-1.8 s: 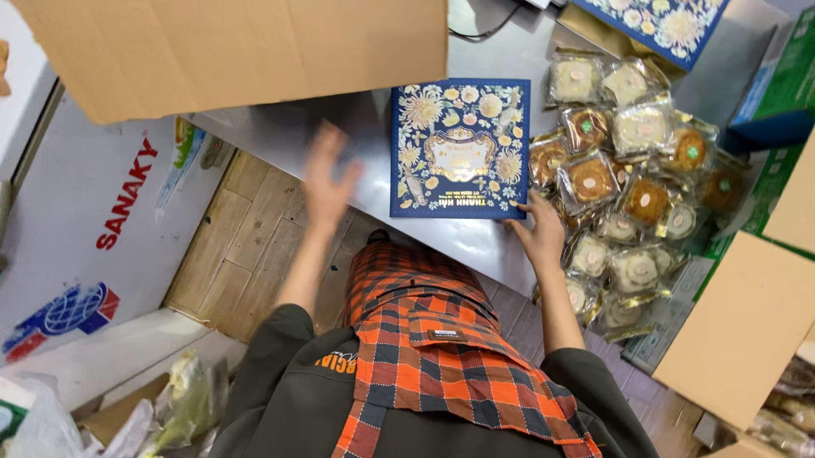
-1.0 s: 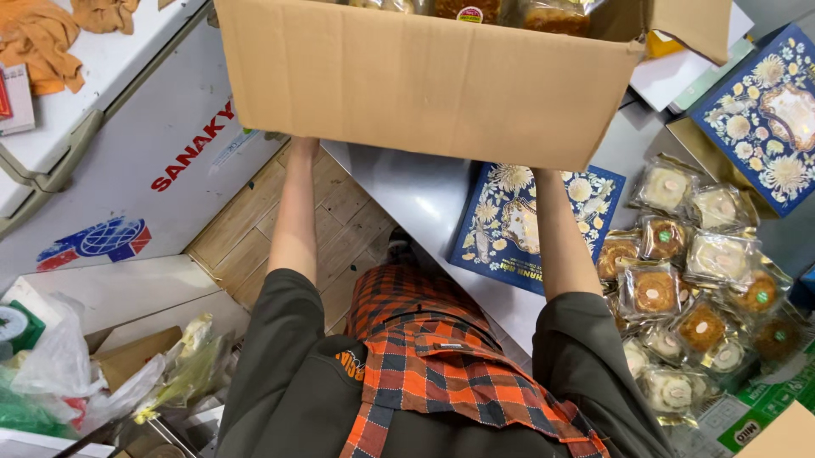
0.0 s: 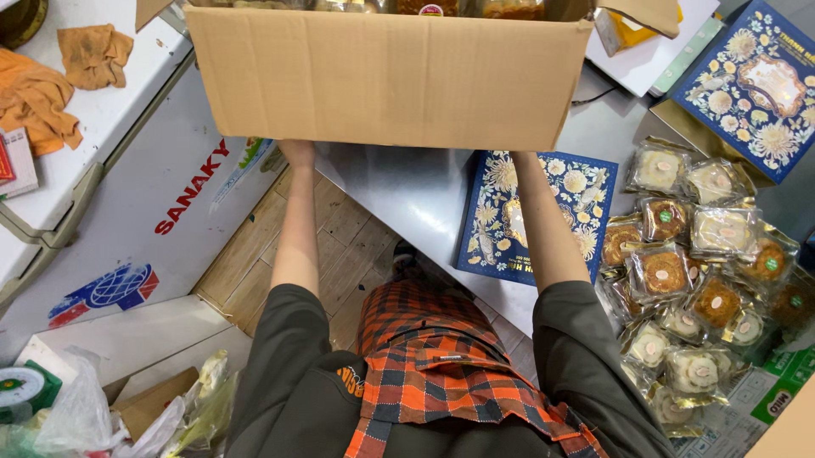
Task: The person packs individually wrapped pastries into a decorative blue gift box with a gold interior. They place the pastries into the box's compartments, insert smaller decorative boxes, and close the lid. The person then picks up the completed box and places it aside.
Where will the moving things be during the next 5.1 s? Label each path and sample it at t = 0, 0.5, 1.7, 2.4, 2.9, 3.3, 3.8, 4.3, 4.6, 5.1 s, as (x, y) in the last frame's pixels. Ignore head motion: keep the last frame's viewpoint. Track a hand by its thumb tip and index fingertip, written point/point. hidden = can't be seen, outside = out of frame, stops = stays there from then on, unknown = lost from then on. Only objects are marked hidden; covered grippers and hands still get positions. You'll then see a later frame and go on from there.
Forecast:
blue floral gift box: (537, 216) (545, 221) (554, 250) (570, 268) (566, 279) (559, 286) (570, 276) (571, 269) (565, 250) outside
wrapped brown mooncake with pale pink sticker: (660, 274) (660, 274) (660, 274) (693, 254) (701, 253) stops
left hand: (303, 111)/(295, 104) (462, 223)/(460, 209) (475, 285)/(479, 215) (479, 290)/(496, 229) (545, 244)/(543, 192) (554, 251)/(549, 208) (490, 322)/(481, 316) (487, 251)/(484, 235) (494, 224)/(489, 205) (684, 204)/(688, 153)
right hand: (493, 99)/(506, 80) (570, 222)/(576, 208) (593, 311)/(620, 293) (651, 268)/(673, 244) (544, 340)/(559, 342) (565, 370)/(532, 344) (554, 362)/(547, 347) (585, 328)/(621, 343) (556, 314)/(576, 301) (805, 301)/(802, 281)

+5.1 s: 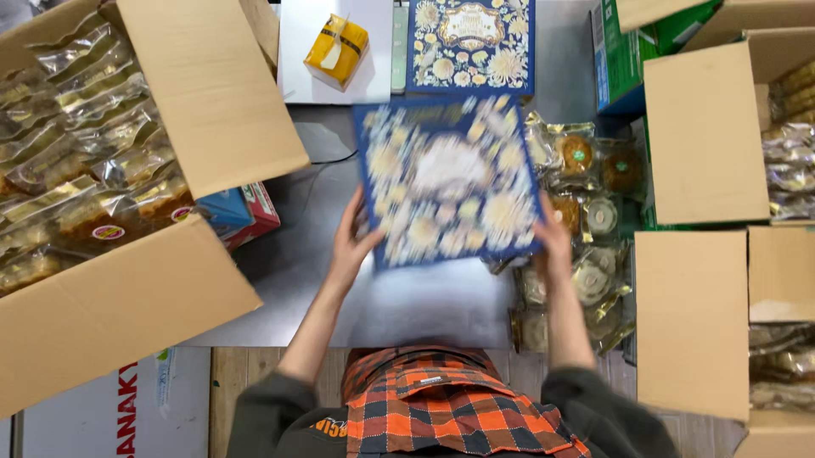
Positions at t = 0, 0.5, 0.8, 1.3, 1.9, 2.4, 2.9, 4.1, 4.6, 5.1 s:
blue floral gift box: (450, 179) (502, 12) (471, 36) stops
blue floral gift box sleeve: hidden hidden hidden hidden outside (529, 387) (397, 336) (348, 315) (374, 338) (381, 341)
gold tray with small decorative boxes: hidden hidden hidden hidden hidden hidden (470, 308) (406, 238) (366, 240) (360, 242)
left hand: (381, 229)/(360, 187) (425, 75)/(430, 50) (450, 146)/(444, 122) (488, 284)/(492, 264) (536, 374)/(549, 356) (425, 282)/(442, 234) (336, 306)/(331, 310) (280, 345)/(274, 345) (326, 306)/(304, 290) (320, 286)/(308, 280)
right hand: (529, 223)/(538, 193) (547, 70)/(554, 46) (518, 119)/(525, 94) (798, 293)/outside outside (659, 371)/(656, 375) (455, 330)/(469, 296) (433, 206)/(432, 193) (364, 205)/(361, 184) (426, 291)/(438, 265)

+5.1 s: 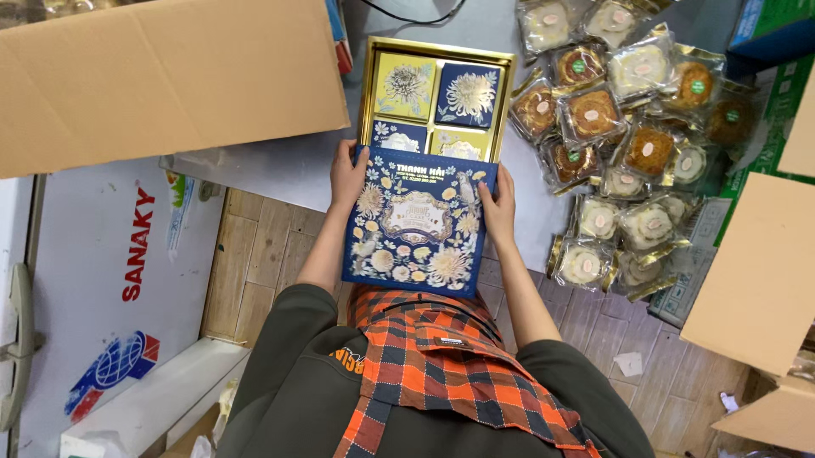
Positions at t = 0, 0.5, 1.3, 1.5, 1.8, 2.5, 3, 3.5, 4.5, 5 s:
wrapped white mooncake: (641, 69) (641, 69) (641, 69) (636, 68) (632, 65) (621, 23) (483, 112) (487, 94) stops
wrapped brown mooncake with green sticker: (573, 158) (573, 158) (573, 158) (573, 158) (573, 158) (573, 158) (573, 158) (589, 150) (544, 110) (607, 99)
wrapped brown mooncake with green sticker: (694, 84) (694, 84) (694, 84) (694, 84) (694, 84) (694, 84) (694, 84) (695, 69) (554, 102) (620, 81)
wrapped brown mooncake with green sticker: hidden hidden hidden hidden hidden hidden (643, 57) (643, 57) (624, 75) (665, 66)
left hand: (369, 150)/(357, 141) (414, 123)/(421, 54) (431, 128)/(415, 82) (432, 129)/(417, 83) (430, 127)/(416, 82) (431, 122)/(417, 77) (462, 114)/(454, 110) (551, 159)/(539, 169) (486, 121)/(501, 113) (532, 122)/(556, 103)
right hand: (480, 185)/(500, 162) (447, 141)/(464, 107) (615, 84)/(629, 86) (634, 80)/(643, 99) (656, 55)/(645, 69) (618, 49)/(602, 61) (536, 145)/(518, 145) (673, 90)/(679, 106) (621, 75)/(661, 67) (667, 69)/outside

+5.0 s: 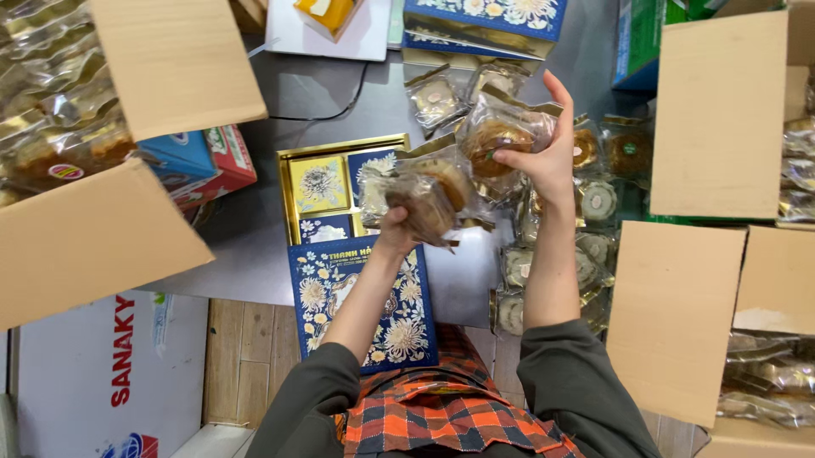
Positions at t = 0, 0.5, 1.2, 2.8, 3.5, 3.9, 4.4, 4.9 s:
wrapped brown mooncake with green sticker: (423, 210) (355, 229) (347, 244) (201, 299) (154, 275) (154, 262) (125, 268) (124, 270)
wrapped brown mooncake with green sticker: (439, 184) (382, 213) (374, 228) (217, 283) hidden hidden hidden hidden
wrapped brown mooncake with green sticker: (499, 146) (407, 196) (397, 215) (226, 272) (194, 261) (194, 261) (179, 267) hidden
wrapped brown mooncake with green sticker: (460, 120) (460, 120) (609, 109) (573, 117) (243, 231) (257, 235) hidden hidden
wrapped brown mooncake with green sticker: (629, 150) (629, 150) (623, 109) (581, 119) (257, 213) (253, 214) (228, 254) (218, 239)
left hand: (403, 210)/(429, 183) (336, 229)/(366, 200) (330, 248)/(354, 221) (185, 306)/(207, 282) (134, 282)/(150, 265) (154, 260)/(135, 262) (145, 275)/(153, 272) (105, 268)/(85, 268)
right hand: (495, 154)/(548, 74) (448, 89)/(456, 97) (634, 112)/(649, 127) (598, 144)/(621, 136) (247, 211)/(258, 204) (245, 203)/(253, 192) (215, 248)/(229, 246) (210, 232)/(243, 219)

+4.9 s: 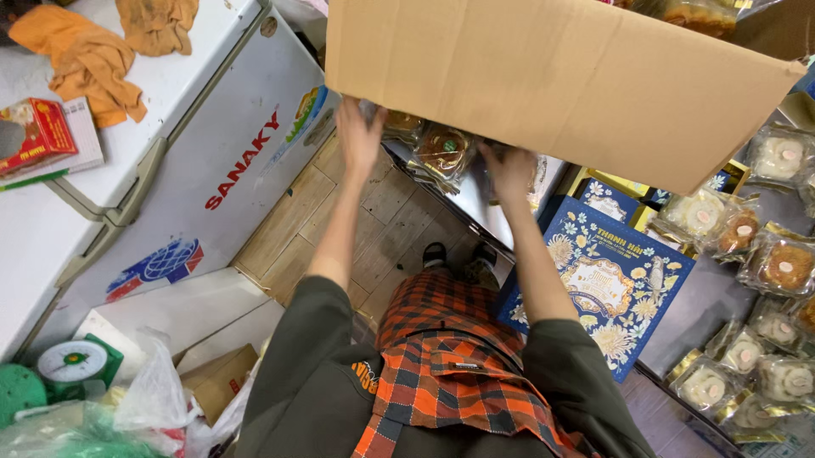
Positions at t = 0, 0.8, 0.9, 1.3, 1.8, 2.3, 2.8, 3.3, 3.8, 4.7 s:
wrapped white mooncake: (695, 214) (695, 214) (695, 214) (695, 214) (695, 214) (691, 215) (657, 188) (662, 197) stops
wrapped brown mooncake with green sticker: (400, 122) (393, 119) (392, 119) (389, 117) (439, 155) stops
wrapped brown mooncake with green sticker: (444, 150) (445, 160) (461, 169) stops
wrapped brown mooncake with pale pink sticker: (786, 266) (786, 266) (786, 266) (786, 266) (786, 266) (786, 266) (786, 266) (786, 266) (768, 291) (707, 209)
left hand: (386, 108)/(362, 92) (406, 128)/(386, 118) (412, 116)/(380, 106) (414, 117)/(374, 97) (540, 208)/(513, 177) (671, 222)/(723, 229) (642, 231)/(681, 208) (715, 385)/(678, 361) (735, 278)/(721, 287) (681, 278)/(670, 278)
right hand: (476, 146)/(501, 155) (452, 208)/(469, 167) (469, 211)/(480, 178) (549, 258)/(555, 239) outside outside (708, 418)/(728, 421) (676, 407)/(693, 421) (673, 406)/(685, 421) outside

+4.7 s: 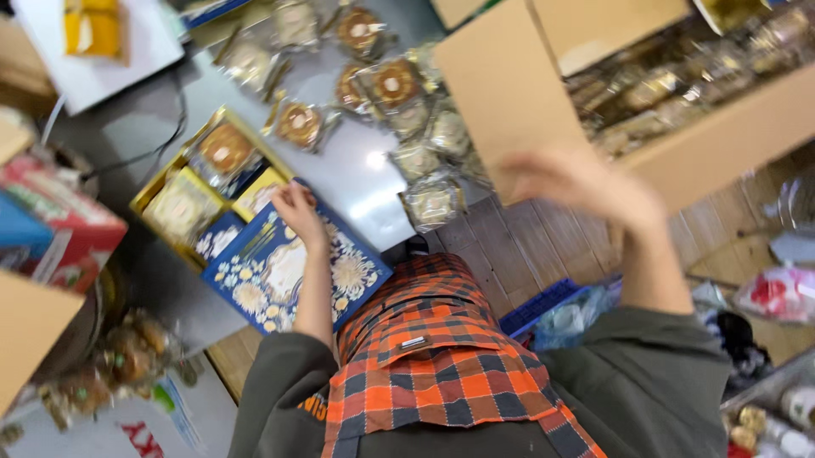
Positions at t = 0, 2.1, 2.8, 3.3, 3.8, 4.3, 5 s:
wrapped golden mooncake with lime label: hidden (349, 20) (283, 182) stops
wrapped brown mooncake with magenta label: hidden hidden hidden hidden outside (226, 267) (208, 263)
left hand: (291, 184)/(294, 190) (352, 165)/(324, 132) (279, 220)/(253, 199) (248, 337)/(238, 315) (259, 335)/(256, 315) (265, 284)/(263, 272) (234, 205)/(176, 171)
right hand: (528, 192)/(513, 165) (384, 21)/outside (304, 293)/(287, 277) unknown

